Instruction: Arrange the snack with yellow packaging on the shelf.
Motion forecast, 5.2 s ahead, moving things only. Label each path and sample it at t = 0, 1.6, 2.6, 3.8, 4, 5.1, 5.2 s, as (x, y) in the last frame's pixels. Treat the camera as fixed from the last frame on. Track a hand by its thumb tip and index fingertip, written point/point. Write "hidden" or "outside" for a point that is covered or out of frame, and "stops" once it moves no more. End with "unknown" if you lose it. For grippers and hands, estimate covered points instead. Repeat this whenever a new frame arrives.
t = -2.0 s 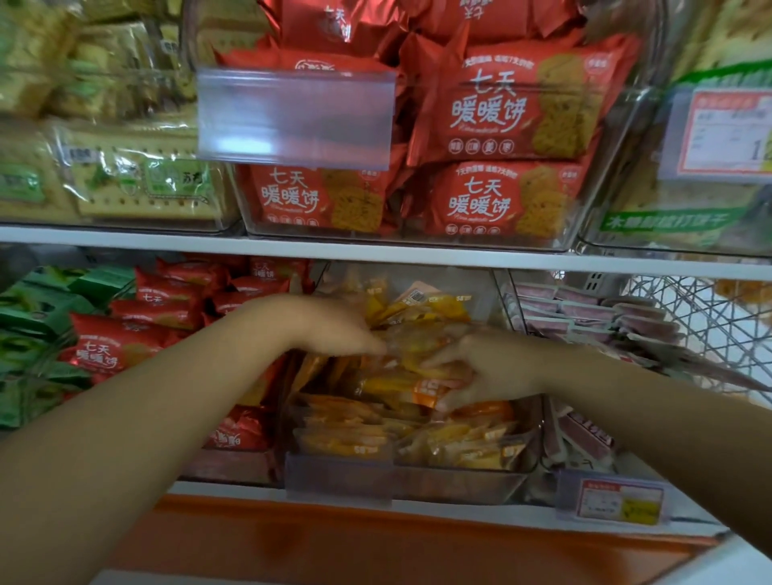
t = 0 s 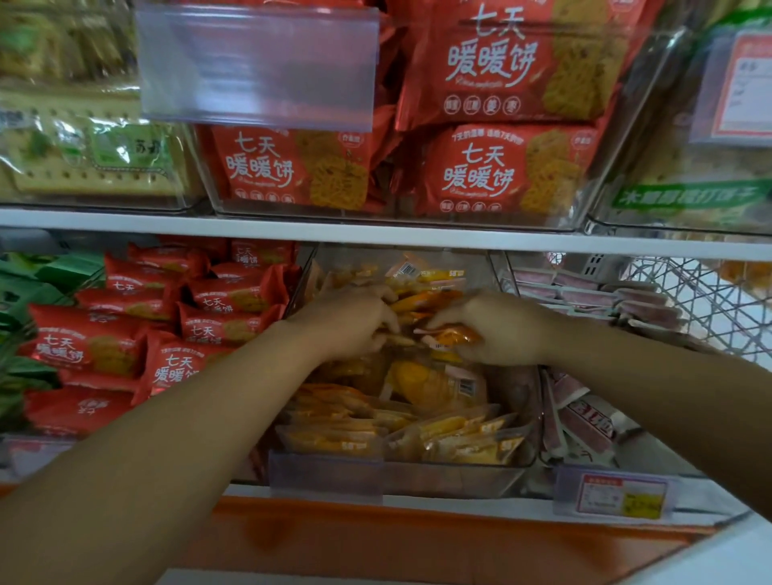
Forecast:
yellow dried mango packet: (446, 338) (467, 305) (484, 358) (590, 398) (546, 420) hidden hidden
left hand: (391, 340)/(405, 335) (376, 321)/(420, 310) (436, 398)/(441, 360) (466, 411)/(460, 386) (457, 411)/(462, 410) (466, 389)/(498, 390) (464, 387)/(497, 384)
right hand: (443, 353)/(417, 329) (475, 374)/(466, 365) (526, 428)/(520, 412) (688, 367)/(702, 386) (647, 383)/(634, 401) (484, 371)/(467, 349) (464, 375)/(446, 357)

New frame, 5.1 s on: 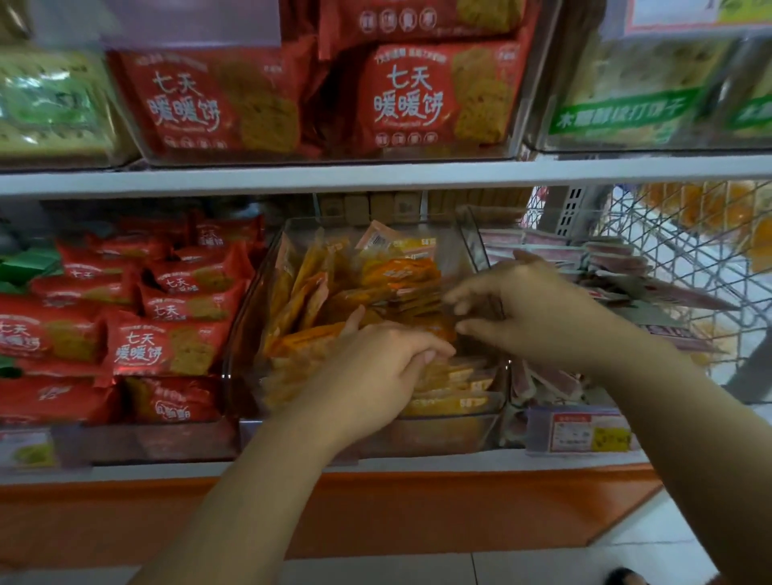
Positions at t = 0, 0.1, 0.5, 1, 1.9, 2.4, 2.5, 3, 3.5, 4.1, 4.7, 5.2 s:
yellow dried mango packet: (432, 316) (427, 312) (434, 276) (461, 339) (441, 393) (429, 377) (431, 381) (431, 381) (431, 381) (431, 381) hidden hidden
yellow dried mango packet: hidden hidden hidden hidden hidden hidden hidden hidden (420, 302) (405, 297) (278, 282) (264, 299)
yellow dried mango packet: hidden hidden hidden hidden hidden hidden hidden hidden hidden hidden (390, 269) (414, 272)
left hand: (432, 340)/(465, 339) (429, 337)/(462, 333) (356, 251)/(385, 266) (434, 338)/(417, 229) (432, 394)/(437, 384) (399, 354)/(415, 329) (396, 351)/(421, 331) (377, 335)/(393, 333) (401, 344)/(431, 330) (367, 265)/(339, 235) (245, 248)/(186, 205) (235, 265)/(234, 253)
right hand: (450, 322)/(432, 303) (432, 330)/(414, 315) (485, 247)/(484, 261) (492, 324)/(495, 237) (482, 441)/(448, 405) (461, 375)/(446, 364) (459, 347)/(439, 316) (455, 370)/(444, 376) (446, 294)/(432, 280) (457, 318)/(457, 327) (399, 271)/(390, 246) (446, 259)/(461, 273)

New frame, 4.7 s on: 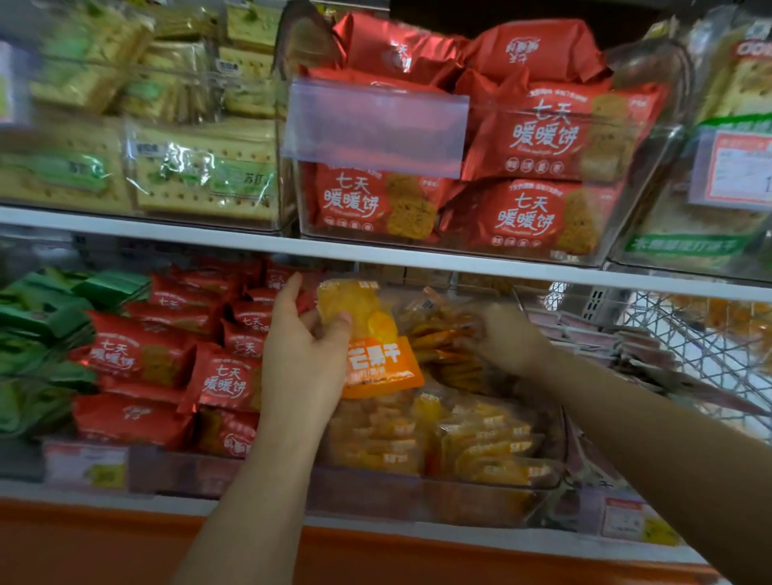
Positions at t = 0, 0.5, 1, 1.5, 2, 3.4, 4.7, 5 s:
yellow dried mango packet: (365, 338) (361, 353) (436, 394) (510, 416) (579, 388) (501, 442) hidden hidden
yellow dried mango packet: (444, 334) (491, 345) (596, 393) (520, 396) (586, 381) (503, 446) hidden hidden
left hand: (346, 305)/(298, 262) (338, 319)/(346, 310) (409, 358)/(416, 345) (526, 415)/(526, 352) (488, 402)/(492, 391) (470, 440)/(474, 423) (459, 430)/(486, 417) (433, 406)/(458, 385)
right hand: (454, 337)/(445, 313) (521, 338)/(536, 352) (638, 410)/(651, 376) (535, 436)/(557, 315) (633, 398)/(611, 364) (516, 416)/(483, 393) (496, 405)/(479, 397) (468, 408)/(458, 410)

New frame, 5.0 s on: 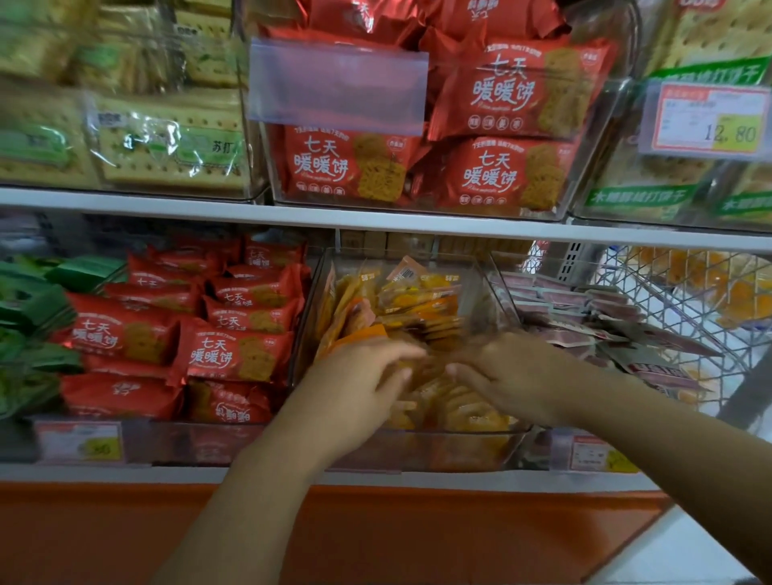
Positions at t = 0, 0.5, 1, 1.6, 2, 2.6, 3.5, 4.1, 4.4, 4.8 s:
yellow dried mango packet: (358, 338) (346, 345) (318, 318) (393, 339) (409, 334) (314, 302) (369, 397) (363, 375) (358, 398) (368, 393)
yellow dried mango packet: hidden (367, 338) (449, 306) (501, 331) (482, 343) (319, 306) (372, 401) (367, 379) (362, 401) (372, 396)
left hand: (411, 363)/(434, 342) (333, 328)/(328, 326) (275, 286)/(283, 295) (341, 308)/(365, 305) (379, 309)/(402, 298) (312, 313)/(307, 264) (345, 388)/(390, 350) (361, 363)/(374, 294) (346, 388)/(371, 348) (354, 401)/(365, 379)
right hand: (444, 363)/(437, 368) (360, 348)/(371, 351) (473, 291)/(480, 297) (493, 313)/(493, 313) (493, 318)/(495, 323) (423, 369)/(412, 359) (404, 372)/(391, 374) (362, 372)/(377, 335) (362, 421)/(369, 380) (392, 411)/(379, 416)

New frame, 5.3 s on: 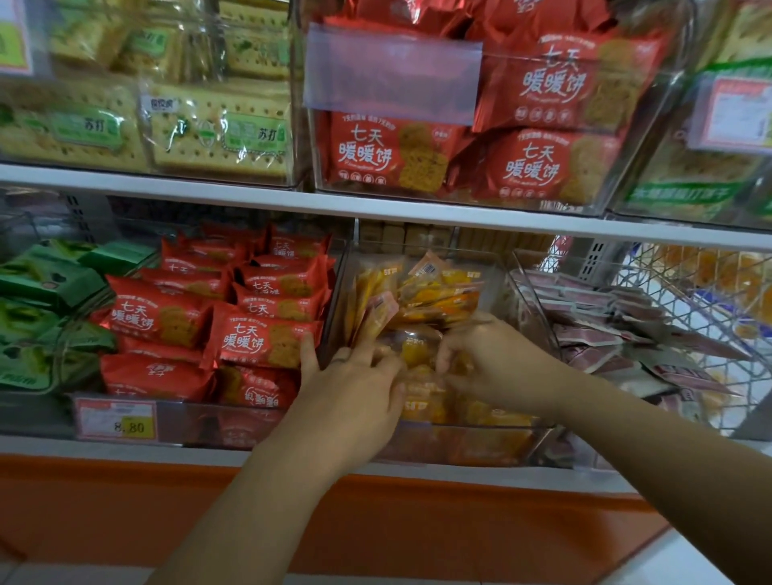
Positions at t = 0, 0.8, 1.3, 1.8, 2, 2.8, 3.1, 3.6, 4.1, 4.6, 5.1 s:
bunch of yellow dried mango packets: hidden hidden (423, 317) (428, 316) (415, 324) (475, 313) (449, 331) (430, 329) (472, 306) (547, 310) (562, 298)
left hand: (406, 370)/(409, 351) (399, 379)/(418, 360) (393, 347)/(405, 334) (406, 358)/(414, 348) (405, 356)/(415, 349) (442, 293)/(465, 343) (440, 324)/(465, 319) (437, 330)/(435, 303) (477, 284)/(471, 273) (545, 320)/(551, 326) (496, 344)/(486, 328)
right hand: (437, 377)/(437, 378) (434, 360)/(422, 335) (418, 355)/(409, 364) (435, 324)/(425, 297) (408, 353)/(399, 306) (500, 326)/(488, 296) (477, 375)/(454, 337) (469, 349)/(477, 311) (517, 305)/(481, 299) (571, 323)/(536, 310) (570, 318)/(572, 284)

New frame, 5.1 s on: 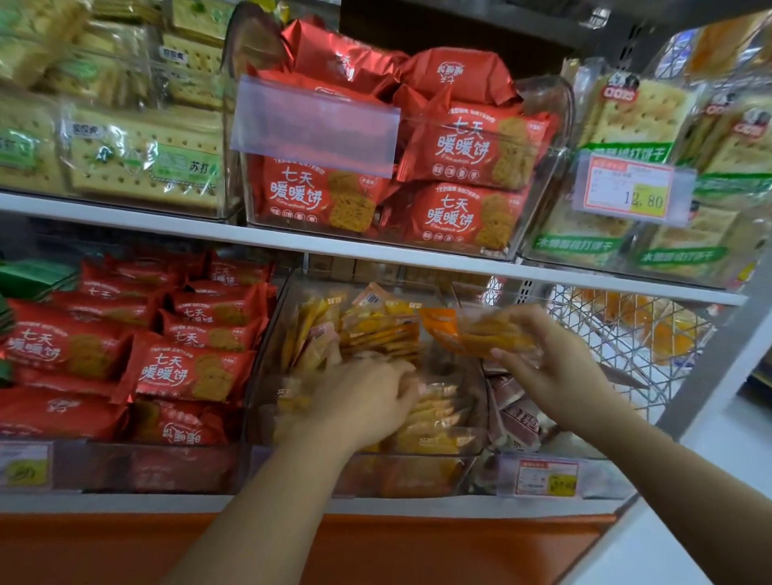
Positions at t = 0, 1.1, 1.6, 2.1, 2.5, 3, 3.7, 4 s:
bunch of yellow dried mango packets: (480, 333) (416, 379) hidden hidden hidden hidden hidden hidden
yellow dried mango packet: hidden hidden (404, 358) (408, 351) (420, 342) (416, 328) (422, 357) (428, 361)
yellow dried mango packet: hidden hidden hidden hidden hidden hidden (416, 326) (431, 336)
left hand: (426, 375)/(420, 359) (382, 330)/(395, 335) (391, 389)/(405, 349) (405, 368)/(411, 334) (408, 357)/(426, 330) (402, 315)/(395, 304) (417, 353)/(411, 300) (403, 364)/(392, 284)
right hand: (491, 351)/(490, 320) (416, 364)/(430, 390) (433, 360)/(412, 382) (431, 365)/(402, 374) (431, 366)/(410, 386) (437, 367)/(405, 377) (424, 326)/(427, 332) (455, 334)/(464, 346)

